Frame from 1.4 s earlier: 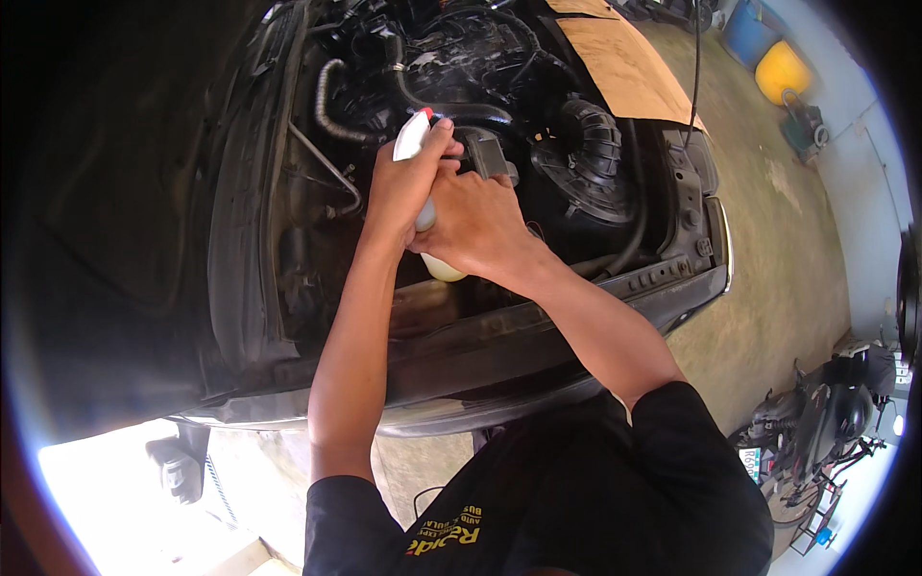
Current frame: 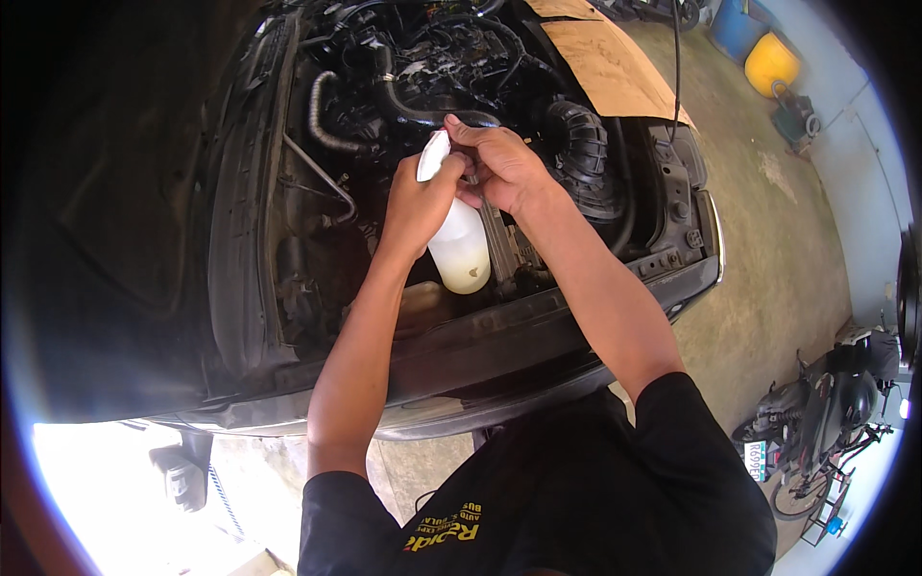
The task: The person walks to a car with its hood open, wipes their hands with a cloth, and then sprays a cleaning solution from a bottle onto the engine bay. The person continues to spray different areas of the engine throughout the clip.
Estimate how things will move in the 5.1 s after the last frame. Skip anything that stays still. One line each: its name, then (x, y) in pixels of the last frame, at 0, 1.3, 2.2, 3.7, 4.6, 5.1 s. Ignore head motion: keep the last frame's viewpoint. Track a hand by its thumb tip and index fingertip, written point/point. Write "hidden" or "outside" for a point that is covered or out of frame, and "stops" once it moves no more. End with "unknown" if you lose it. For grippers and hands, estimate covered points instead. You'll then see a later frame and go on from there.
white spray bottle with red nozzle: (452, 225) (445, 228) (449, 233) (365, 198) (362, 218) (366, 227)
left hand: (459, 158)/(472, 165) (475, 138)/(460, 178) (496, 151)/(467, 179) (305, 118)/(333, 146) (326, 165)/(331, 175) (331, 180)/(338, 190)
right hand: (449, 113)/(441, 130) (619, 89)/(609, 83) (615, 85)/(604, 81) (386, 234)/(407, 184) (394, 270)/(399, 211) (403, 272)/(402, 213)

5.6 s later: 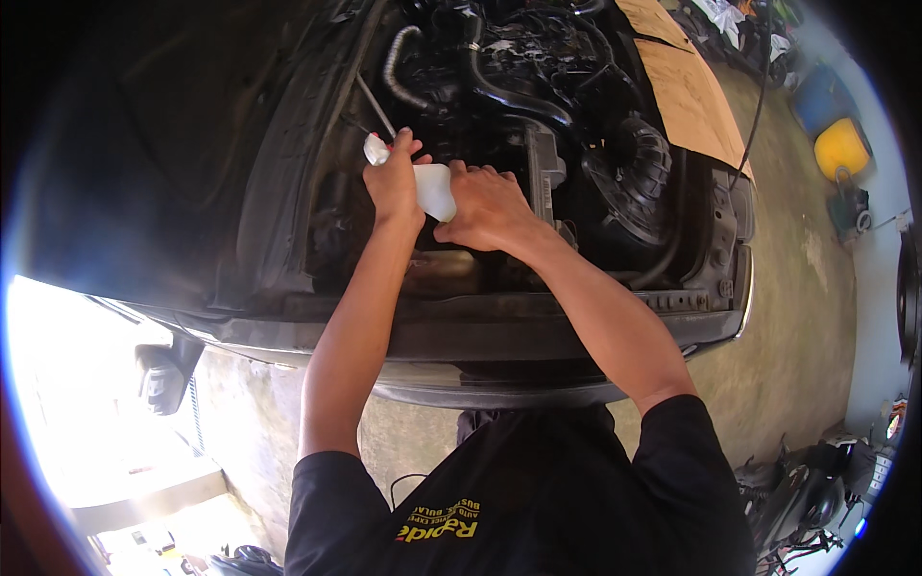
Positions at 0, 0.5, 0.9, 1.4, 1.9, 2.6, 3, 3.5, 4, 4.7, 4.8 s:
white spray bottle with red nozzle: (422, 184) (425, 187) (431, 189) (433, 169) (434, 172) (426, 176) (431, 175) (436, 173) stops
left hand: (403, 129)/(400, 140) (408, 131)/(401, 142) (419, 132)/(422, 147) (432, 115)/(428, 118) (435, 115)/(432, 119) (417, 116)/(420, 125) (423, 114)/(424, 125) (438, 111)/(440, 120) (442, 107)/(446, 118) (446, 103)/(448, 110) (448, 103)/(447, 107)

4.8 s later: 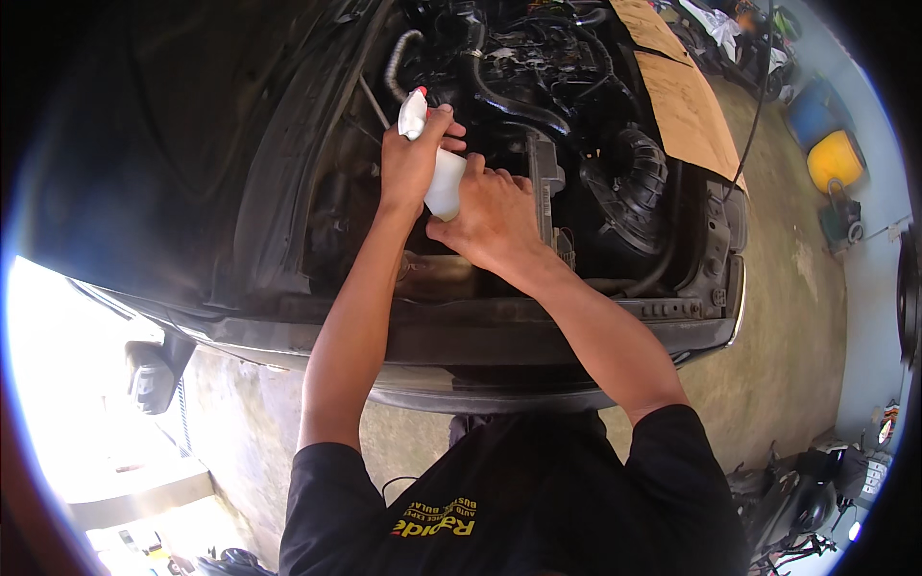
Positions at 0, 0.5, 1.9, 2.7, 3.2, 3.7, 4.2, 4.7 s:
white spray bottle with red nozzle: (441, 173) (530, 135) (693, 234) (690, 210) (678, 193) (653, 206) (645, 224) (613, 250)
left hand: (451, 108)/(448, 112) (538, 178)/(522, 130) (525, 182)/(529, 164) (520, 179)/(520, 168) (521, 184)/(520, 175) (536, 227)/(532, 220) (547, 261)/(530, 250) (573, 306)/(548, 290)
right hand: (439, 226)/(472, 180) (511, 116)/(523, 93) (687, 148)/(684, 162) (697, 127)/(690, 138) (685, 108)/(677, 116) (633, 103)/(629, 117) (618, 119)/(619, 125) (569, 160)/(577, 162)

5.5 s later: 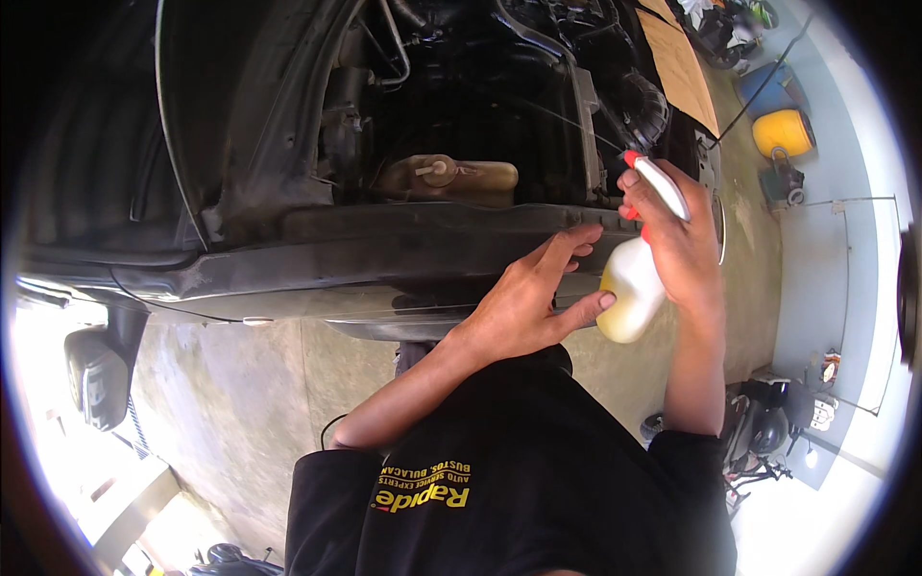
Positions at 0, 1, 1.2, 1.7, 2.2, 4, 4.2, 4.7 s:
white spray bottle with red nozzle: (637, 266) (578, 276) (575, 272) (576, 272) (620, 266) (728, 183) (726, 180) (722, 188)
left hand: (610, 305)/(595, 231) (581, 340)/(564, 232) (578, 332)/(554, 227) (578, 332)/(558, 228) (614, 336)/(600, 226) (721, 227)/(701, 154) (720, 223)/(698, 148) (720, 228)/(695, 149)
right hand: (626, 168)/(625, 169) (551, 168)/(564, 169) (534, 158)/(551, 159) (544, 160)/(556, 161) (636, 153)/(627, 155) (734, 117)/(721, 128) stops

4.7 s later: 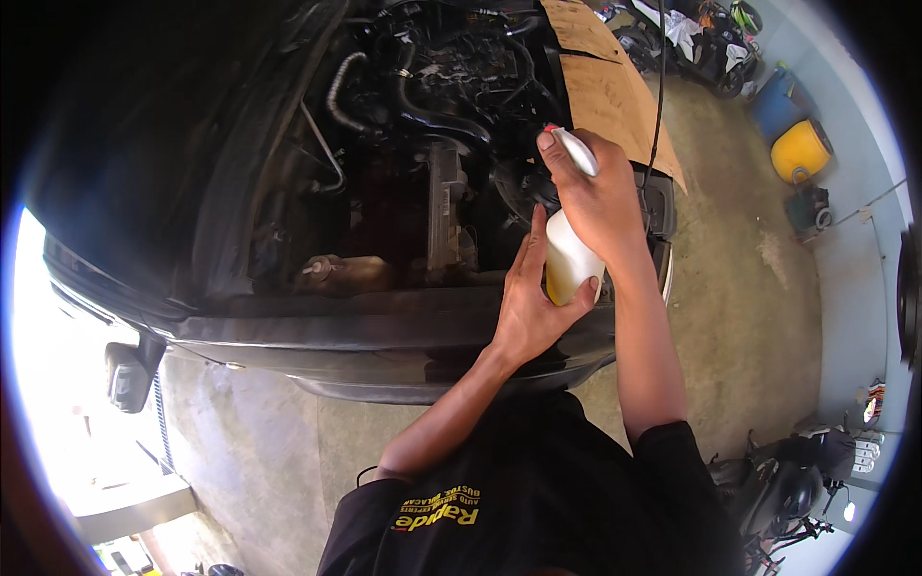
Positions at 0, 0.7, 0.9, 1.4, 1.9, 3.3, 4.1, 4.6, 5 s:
white spray bottle with red nozzle: (572, 236) (594, 202) (594, 193) (570, 182) (542, 158) (483, 144) (547, 151) (577, 159) (546, 166)
left hand: (592, 286)/(534, 200) (549, 294)/(526, 226) (509, 251)/(509, 216) (464, 193)/(470, 178) (469, 196)/(473, 187) (440, 183)/(455, 180) stops
right hand: (539, 135)/(555, 160) (570, 93)/(580, 125) (560, 82)/(573, 101) (544, 72)/(557, 102) (507, 63)/(521, 86) (416, 54)/(439, 76) (512, 53)/(526, 73) (548, 57)/(560, 80) (500, 68)/(512, 86)

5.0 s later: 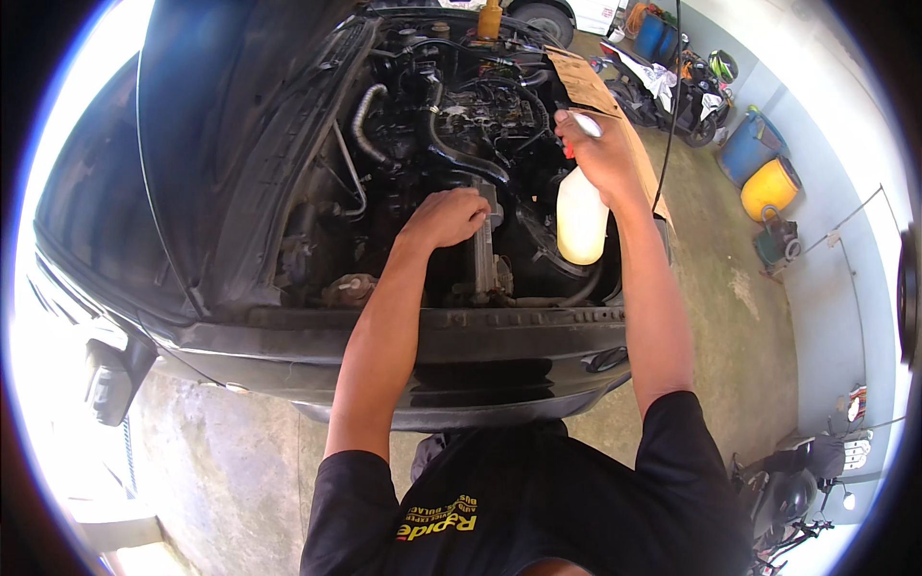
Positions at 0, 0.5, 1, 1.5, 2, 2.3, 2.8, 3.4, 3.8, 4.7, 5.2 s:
white spray bottle with red nozzle: (582, 202) (577, 216) (625, 257) (735, 345) (745, 288) (685, 209) (642, 157) (648, 136) (630, 127) (607, 97) (590, 69)
left hand: (478, 216)/(481, 213) (480, 214)/(482, 210) (471, 208)/(476, 200) (722, 375)/(720, 297) (750, 302)/(739, 268) (684, 191)/(667, 176) (633, 131)/(624, 136) (637, 113)/(631, 120) (613, 107)/(610, 115) (588, 85)/(590, 92) (571, 58)/(570, 64)
right hand: (553, 115)/(556, 131) (548, 121)/(552, 143) (620, 161)/(613, 182) (752, 321)/(740, 301) (739, 299)/(748, 260) (730, 257)/(727, 240) (716, 199)/(712, 194) (678, 129)/(672, 126) (642, 111)/(635, 109) (583, 78)/(576, 76) (576, 80)/(572, 77)

